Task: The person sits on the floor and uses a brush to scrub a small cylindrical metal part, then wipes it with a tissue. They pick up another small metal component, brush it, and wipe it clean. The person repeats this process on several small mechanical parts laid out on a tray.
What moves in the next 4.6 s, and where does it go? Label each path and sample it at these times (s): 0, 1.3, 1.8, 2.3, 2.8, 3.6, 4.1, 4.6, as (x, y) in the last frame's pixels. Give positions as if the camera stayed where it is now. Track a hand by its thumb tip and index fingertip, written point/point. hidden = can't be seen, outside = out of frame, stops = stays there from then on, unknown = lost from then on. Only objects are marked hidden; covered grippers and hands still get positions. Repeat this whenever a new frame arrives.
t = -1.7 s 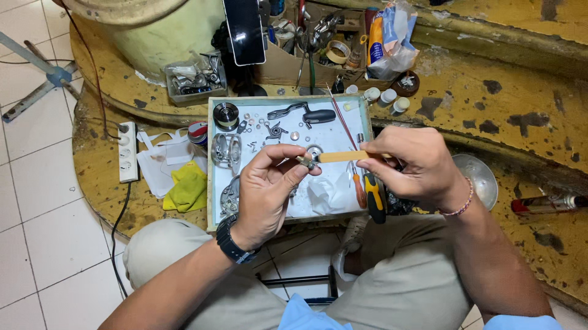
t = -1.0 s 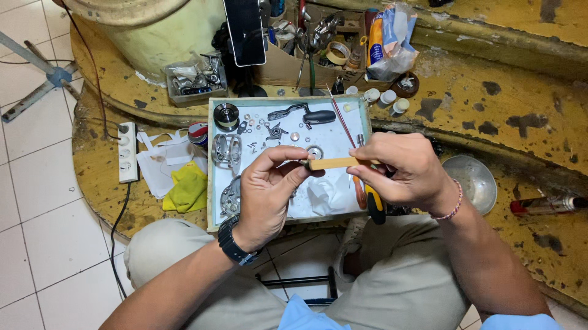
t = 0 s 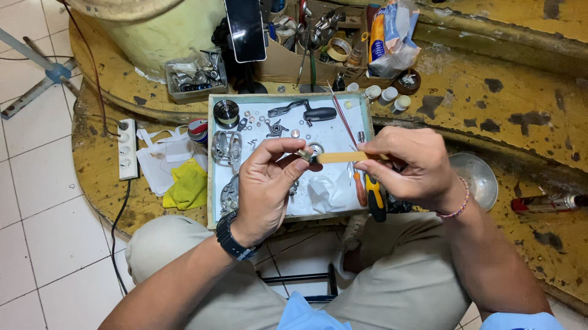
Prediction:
wooden-handled brush: (356, 157) (353, 159) (347, 162) (360, 155) (344, 162) (362, 156) (347, 160) (356, 155)
left hand: (304, 158)/(301, 141) (306, 160)/(303, 148) (310, 165)/(308, 153) (304, 161)/(303, 146) (315, 165)/(311, 152) (305, 161)/(304, 146) (307, 162)/(304, 149) (304, 160)/(301, 145)
right hand: (357, 158)/(357, 153) (354, 161)/(356, 156) (347, 163)/(348, 161) (361, 155)/(363, 152) (344, 164)/(344, 162) (361, 157)/(364, 152) (349, 163)/(351, 161) (359, 157)/(357, 156)

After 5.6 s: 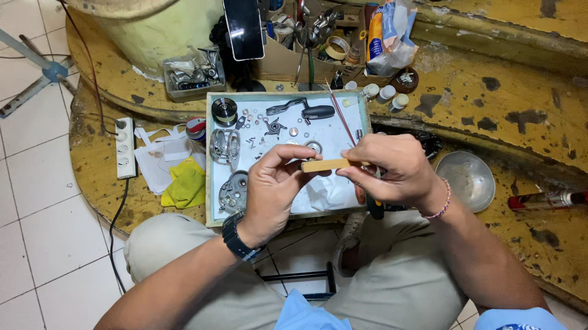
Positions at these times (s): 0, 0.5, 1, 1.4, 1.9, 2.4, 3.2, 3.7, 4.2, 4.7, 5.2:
wooden-handled brush: (342, 163) (359, 153) (345, 158) (345, 162) (357, 153) (344, 163) (356, 152) (357, 154) (345, 161) (345, 162) (357, 149)
small cylindrical brass gear: (301, 165) (304, 153) (304, 160) (304, 162) (307, 156) (304, 164) (309, 158) (307, 158) (306, 163) (306, 164) (307, 156)
left hand: (314, 165)/(309, 152) (304, 157)/(299, 140) (311, 165)/(308, 151) (308, 163)/(306, 151) (306, 160)/(301, 144) (311, 166)/(309, 153) (308, 161)/(305, 148) (308, 159)/(304, 146) (312, 167)/(310, 154) (317, 169)/(314, 155) (305, 160)/(303, 145)
right hand: (340, 166)/(341, 164) (359, 156)/(363, 149) (344, 160)/(345, 155) (343, 164)/(344, 160) (357, 154)/(358, 146) (342, 163)/(345, 158) (354, 154)/(356, 148) (355, 156)/(356, 147) (342, 162)/(345, 155) (343, 164)/(346, 157) (356, 152)/(358, 144)

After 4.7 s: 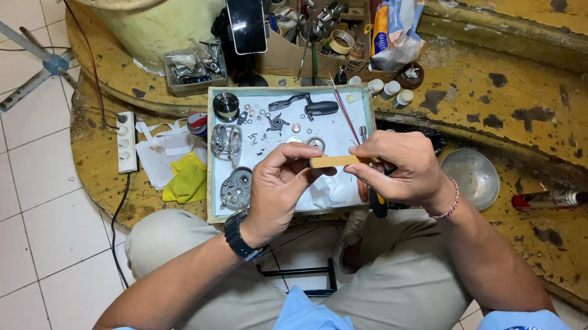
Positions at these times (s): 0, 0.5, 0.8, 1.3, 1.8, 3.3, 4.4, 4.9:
wooden-handled brush: (349, 160) (361, 147) (359, 150) (362, 148) (362, 149) (358, 177) hidden (350, 205)
white tissue: (331, 188) (331, 188) (331, 188) (331, 188) (331, 188) (331, 188) (319, 155) (340, 153)
left hand: (321, 167)/(318, 153) (308, 158)/(306, 143) (309, 156)/(305, 141) (309, 155)/(306, 140) (303, 156)/(302, 141) (300, 160)/(300, 141) (309, 155)/(302, 145) (346, 190)/(326, 142)
right hand: (348, 162)/(351, 156) (361, 150)/(363, 142) (357, 151)/(359, 144) (362, 150)/(365, 142) (363, 151)/(362, 151) (342, 155)/(354, 157) (324, 160)/(314, 154) (360, 119)/(344, 129)

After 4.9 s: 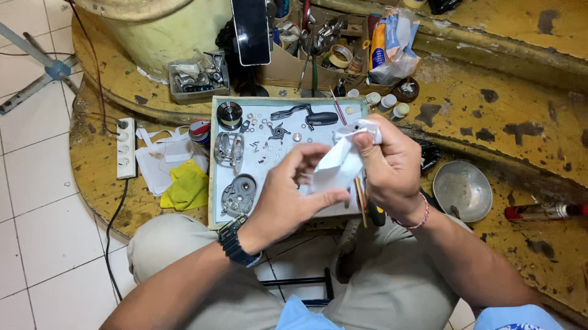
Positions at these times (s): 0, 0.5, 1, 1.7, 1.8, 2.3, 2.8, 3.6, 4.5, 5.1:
small cylindrical brass gear: hidden hidden (328, 152) (319, 155) (319, 157) (319, 150) (304, 140) (283, 125) (274, 120) (269, 123)
white tissue: (344, 160) (311, 166) (316, 155) (321, 173) (321, 174) (323, 177) (318, 164) (325, 213) (327, 205) (327, 205)
left hand: (349, 196)/(330, 150) (316, 168)/(307, 152) (310, 154)/(304, 161) (317, 164)/(317, 152) (316, 163)/(321, 152) (319, 167)/(322, 149) (310, 157)/(304, 143) (285, 131)/(279, 116) (262, 120)/(273, 116) (254, 117)/(268, 117)
right hand: (363, 129)/(348, 138) (316, 161)/(318, 160) (336, 148)/(334, 148) (324, 157)/(327, 156) (327, 158)/(326, 158) (321, 167)/(325, 159) (321, 171)/(318, 163) (331, 191)/(328, 190) (346, 140)/(342, 137) (341, 141)/(338, 138)

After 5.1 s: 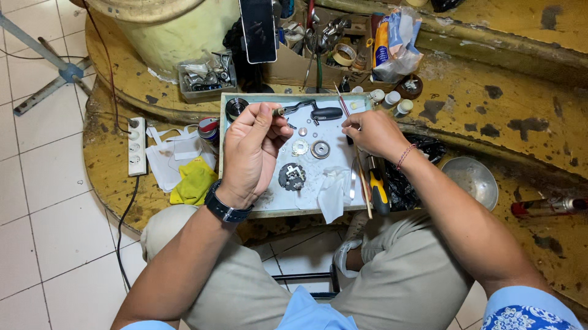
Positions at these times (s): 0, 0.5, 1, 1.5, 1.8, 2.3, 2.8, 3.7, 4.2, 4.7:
small cylindrical brass gear: (277, 112) (284, 110) (288, 109) (301, 125) (311, 133) (321, 139) (325, 147) (329, 155) (333, 167) (335, 168)
small metal ring bearing: (315, 135) (314, 133) (313, 132) (319, 104) (325, 117) (336, 118) (336, 130) (335, 131) (344, 140) (346, 139)
left hand: (264, 106)/(277, 107) (274, 109)/(276, 109) (283, 113)/(285, 106) (295, 126)/(302, 119) (304, 134)/(309, 126) (315, 137)/(319, 132) (322, 149)/(318, 139) (324, 152)/(327, 143) (324, 154)/(332, 155) (326, 162)/(328, 154)
right hand: (346, 133)/(343, 131) (320, 129)/(324, 130) (316, 135)/(317, 134) (323, 117)/(324, 110) (323, 133)/(327, 132) (333, 134)/(330, 126) (333, 158)/(336, 142) (330, 161)/(334, 147) (332, 172)/(333, 156) (333, 172)/(337, 159)

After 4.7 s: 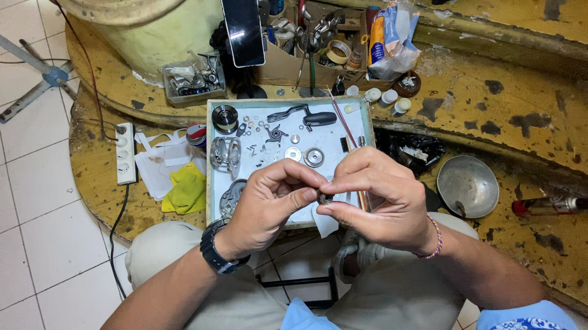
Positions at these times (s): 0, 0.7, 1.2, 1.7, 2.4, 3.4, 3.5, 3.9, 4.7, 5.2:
small cylindrical brass gear: (323, 197) (325, 194) (324, 193) (320, 190) (319, 189) (296, 157) (296, 155) (285, 162) (310, 184) (308, 188)
small metal ring bearing: (326, 199) (330, 197) (330, 197) (326, 190) (326, 190) (311, 143) (310, 141) (303, 141) stops
left hand: (314, 188)/(316, 179) (318, 187)/(322, 176) (315, 185)/(318, 175) (314, 197)/(312, 183) (312, 194)/(312, 183) (285, 160)/(283, 153) (285, 159)/(283, 151) (278, 165)/(278, 154) (305, 191)/(299, 186) (305, 197)/(298, 183)
right hand: (321, 203)/(325, 190) (322, 202)/(328, 187) (322, 201)/(328, 189) (322, 196)/(326, 185) (324, 195)/(325, 184) (312, 144)/(312, 139) (312, 142)/(311, 138) (313, 118)/(307, 117) (317, 186)/(319, 179) (317, 192)/(319, 183)

